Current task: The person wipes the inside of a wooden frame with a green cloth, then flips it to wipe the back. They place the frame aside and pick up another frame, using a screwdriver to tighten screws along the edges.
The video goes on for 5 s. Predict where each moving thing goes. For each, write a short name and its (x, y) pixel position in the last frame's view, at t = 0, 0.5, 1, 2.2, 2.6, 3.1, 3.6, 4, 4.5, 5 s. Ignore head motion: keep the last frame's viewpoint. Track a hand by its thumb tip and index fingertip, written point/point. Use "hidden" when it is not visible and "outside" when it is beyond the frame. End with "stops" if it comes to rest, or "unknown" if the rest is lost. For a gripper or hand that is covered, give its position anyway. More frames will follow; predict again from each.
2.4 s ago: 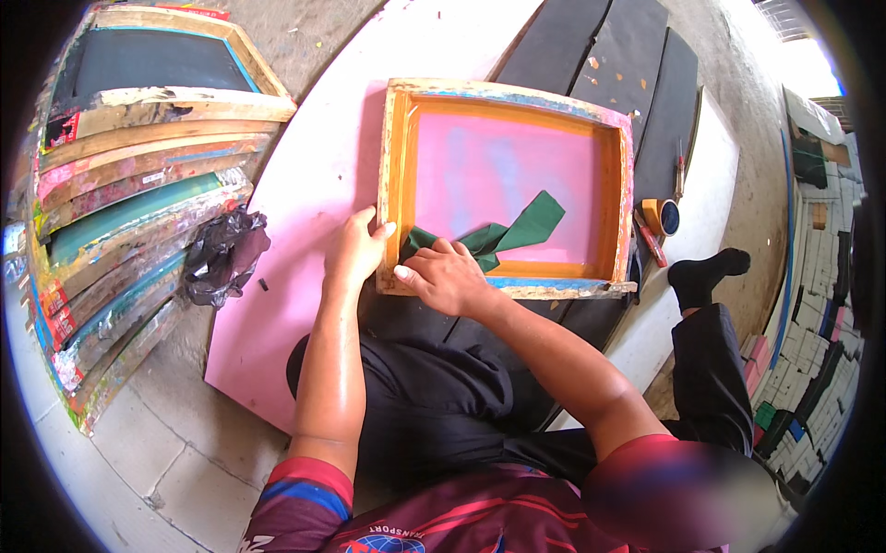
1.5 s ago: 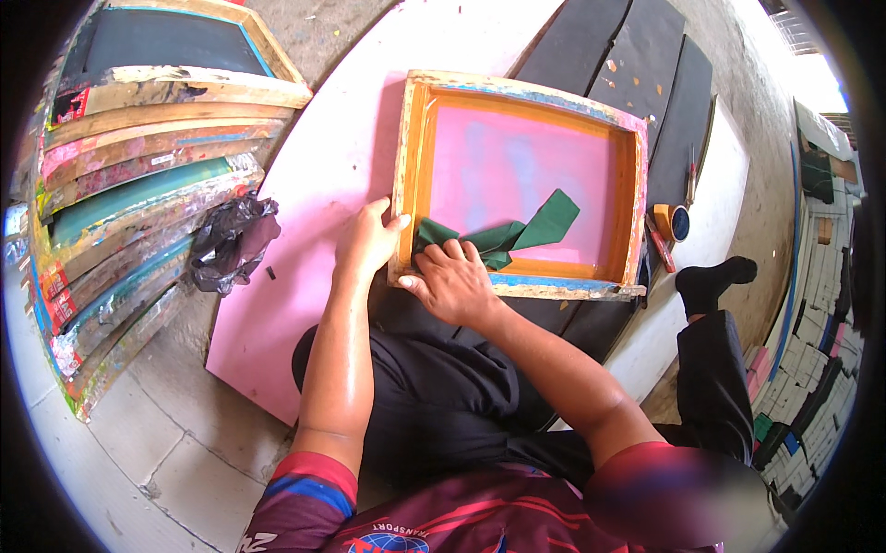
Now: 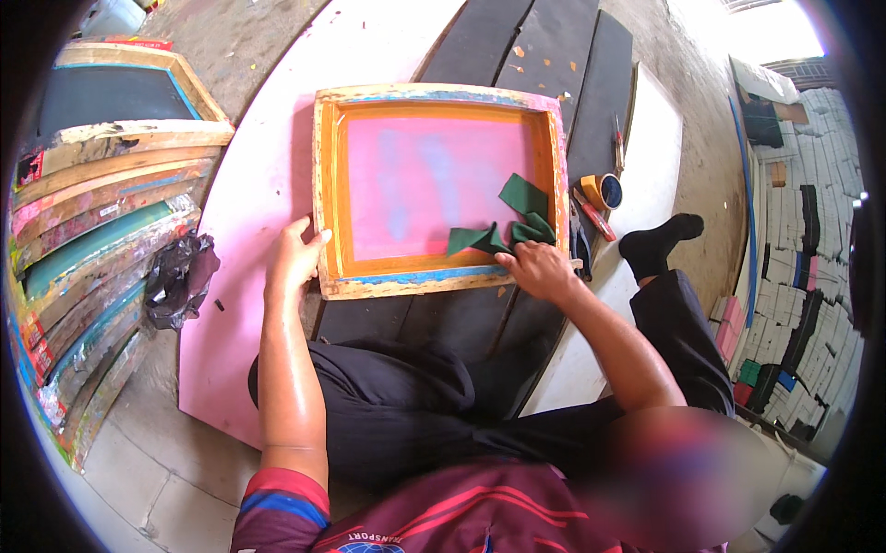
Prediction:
green cloth: (509, 225) (509, 227) (507, 232) (493, 209) (377, 214) (355, 128) (350, 198) (366, 275) (377, 275) (437, 267)
right hand: (500, 257)/(522, 261) (515, 290)/(528, 253) (512, 296)/(524, 257) (494, 226)/(504, 211) (388, 231)/(390, 211) (357, 151)/(356, 148) (362, 200)/(359, 199) (393, 274)/(381, 275) (404, 279)/(390, 277) (463, 275)/(452, 274)

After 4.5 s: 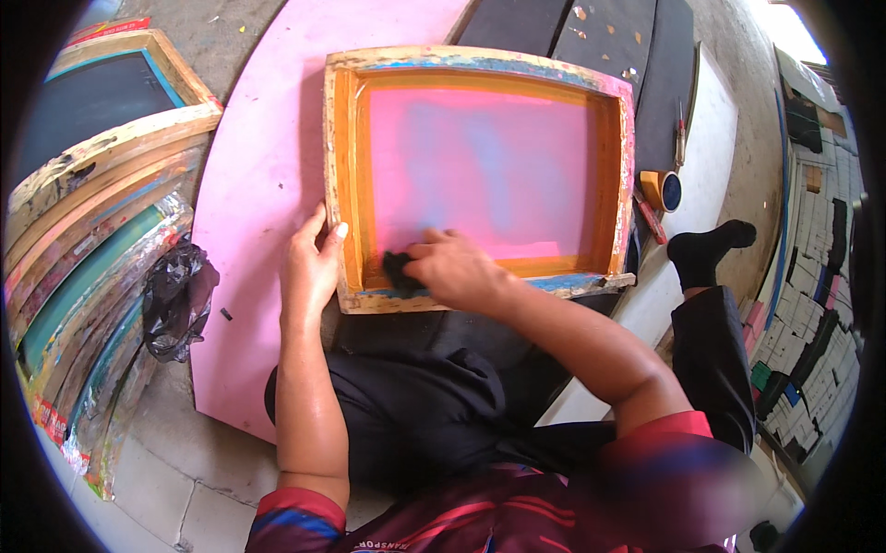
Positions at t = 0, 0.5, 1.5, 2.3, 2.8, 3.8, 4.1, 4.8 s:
green cloth: (403, 272) (472, 263) (481, 263) (383, 269) (545, 259) (565, 258) (570, 258) (510, 96)
left hand: (340, 224)/(325, 199) (338, 223)/(324, 198) (344, 223)/(325, 199) (341, 223)/(324, 201) (334, 219)/(325, 193) (352, 218)/(318, 184) (350, 215)/(318, 180) (354, 224)/(319, 188)
right hand: (435, 279)/(418, 274) (501, 275)/(488, 272) (494, 283)/(492, 270) (385, 293)/(401, 286) (557, 260)/(570, 269) (582, 211)/(585, 208) (582, 260)/(584, 254) (522, 104)/(523, 100)

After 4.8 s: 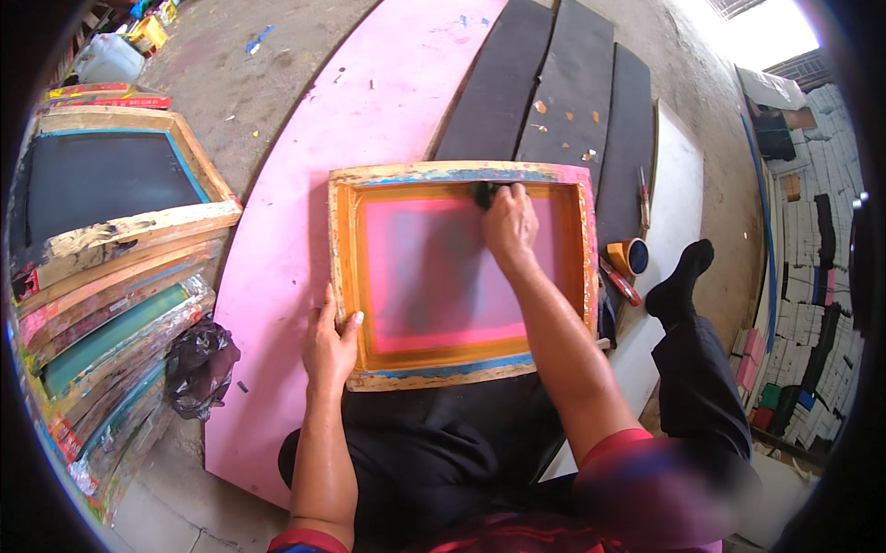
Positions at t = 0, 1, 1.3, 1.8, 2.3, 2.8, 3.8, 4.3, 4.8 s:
green cloth: (487, 195) (544, 200) (546, 194) (388, 209) (371, 222) (342, 206) (350, 315) (369, 339) (377, 334)
left hand: (358, 314)/(327, 282) (358, 315)/(330, 284) (362, 310)/(333, 278) (364, 311)/(336, 279) (369, 310)/(338, 276) (370, 313)/(340, 280) (318, 278)/(338, 284) (326, 274)/(335, 279) (359, 293)/(348, 280)
right hand: (497, 201)/(498, 197) (557, 208)/(559, 202) (561, 204)/(562, 203) (407, 209)/(410, 202) (380, 214)/(379, 212) (353, 197)/(357, 191) (366, 311)/(364, 308) (372, 365)/(363, 353) (369, 366)/(367, 354)

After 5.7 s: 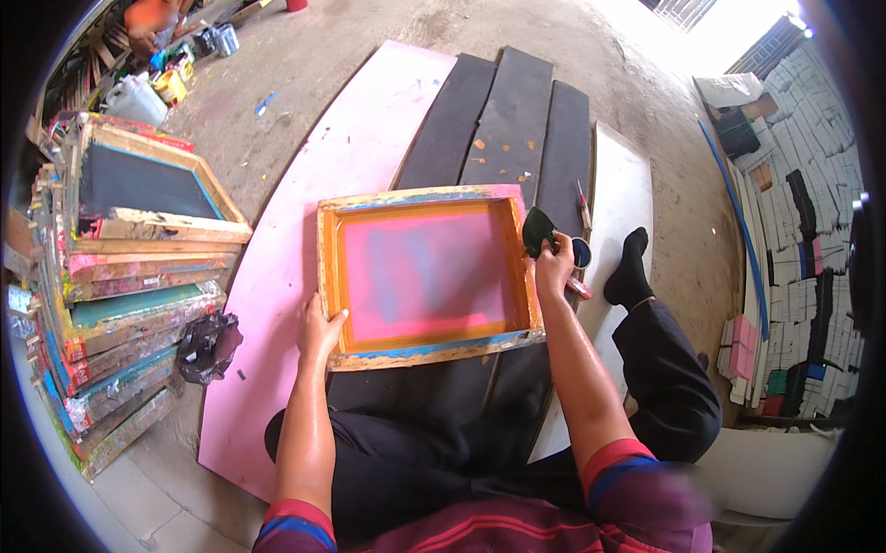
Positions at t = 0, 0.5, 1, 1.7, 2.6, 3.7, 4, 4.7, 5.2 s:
wooden screen frame with pink mesh: (429, 276) (420, 279) (419, 277) (426, 266) (505, 210) (376, 260) (361, 257) (332, 270) (335, 276)
green cloth: (537, 231) (499, 208) (507, 240) (551, 220) hidden (522, 216) (512, 218) (389, 225) (407, 253)
left hand: (345, 311)/(318, 290) (329, 314)/(304, 296) (330, 310)/(303, 293) (339, 306)/(314, 286) (412, 252)/(404, 242) (251, 225)/(248, 183) (244, 237)/(236, 177) (205, 268)/(204, 218) (198, 261)/(202, 214)
right hand: (541, 239)/(546, 233) (513, 206)/(515, 204) (530, 237)/(529, 232) (525, 300)/(537, 297) (618, 207)/(615, 162) (504, 233)/(521, 200) (502, 226)/(501, 204) (364, 238)/(362, 223) (395, 259)/(400, 244)

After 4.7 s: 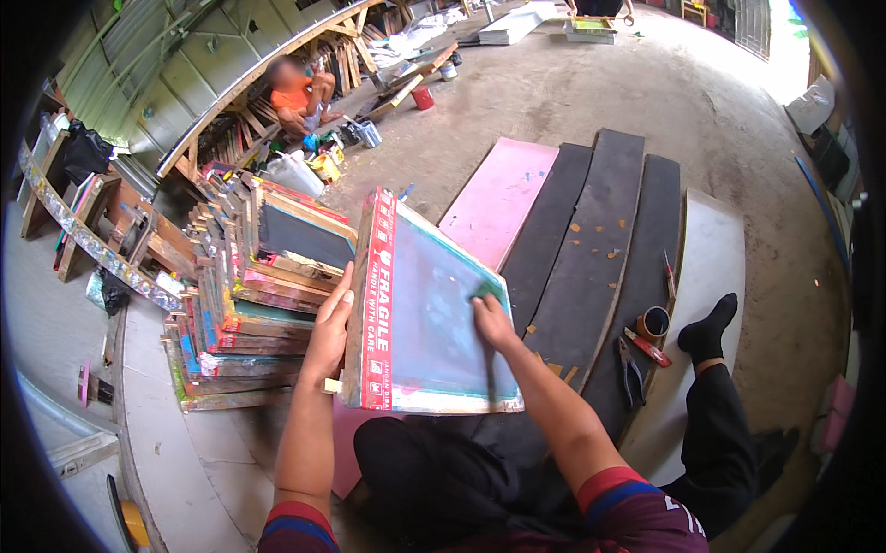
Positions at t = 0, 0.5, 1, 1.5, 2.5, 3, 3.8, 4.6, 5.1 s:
wooden screen frame with pink mesh: (429, 311) (432, 317) (428, 317) (437, 313) (478, 283) (521, 266) (718, 309) hidden hidden
green cloth: (487, 292) (501, 316) (511, 376) (515, 370) (637, 314) stops
left hand: (348, 293)/(352, 267) (344, 289)/(351, 265) (336, 291)/(340, 268) (345, 287)/(349, 264) (433, 246)/(428, 219) (463, 205)/(465, 198) (656, 152)/(652, 126) unknown
right hand: (471, 302)/(474, 292) (495, 321)/(505, 311) (496, 399)/(508, 379) (520, 363)/(522, 345) (464, 407)/(502, 366) (503, 386)/(543, 354) (653, 435)/(712, 430) unknown

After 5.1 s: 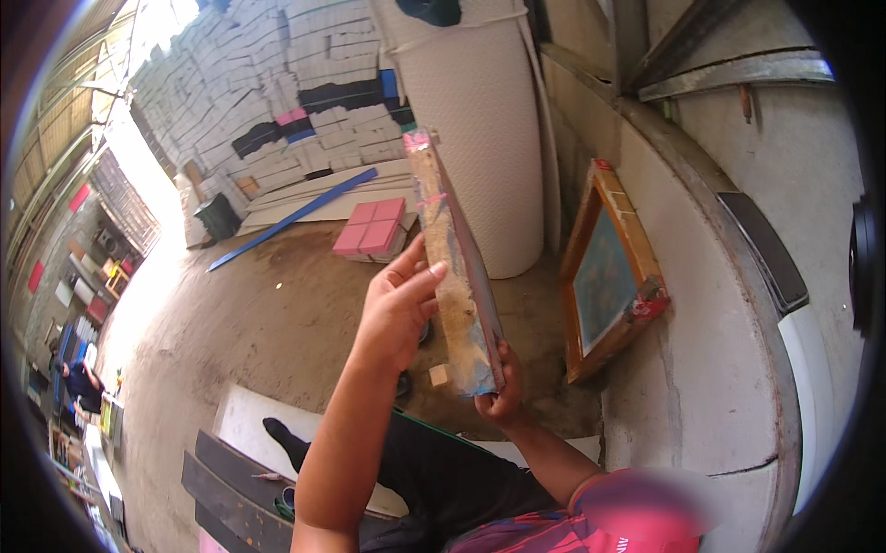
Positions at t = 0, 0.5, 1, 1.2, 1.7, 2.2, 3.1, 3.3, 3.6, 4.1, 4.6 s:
wooden screen frame with pink mesh: (457, 265) (542, 263) (579, 262) (570, 261) (581, 266) (592, 267) (586, 267) (591, 266) (591, 265) (589, 276) (589, 276)
left hand: (441, 263)/(437, 233) (553, 296)/(537, 258) (576, 278)/(571, 261) (578, 283)/(572, 261) (587, 298)/(585, 277) (604, 308)/(603, 283) (579, 330)/(579, 297) (584, 331)/(588, 297) (587, 331)/(589, 304) (524, 343)/(528, 332) (371, 369)/(376, 358)
right hand: (476, 381)/(504, 355) (520, 361)/(548, 340) (547, 348)/(576, 334) (550, 339)/(580, 318) (556, 355)/(584, 340) (560, 358)/(588, 348) (544, 362)/(578, 347) (536, 361)/(578, 345) (537, 359)/(577, 346) (505, 366)/(529, 346) (380, 382)/(377, 357)

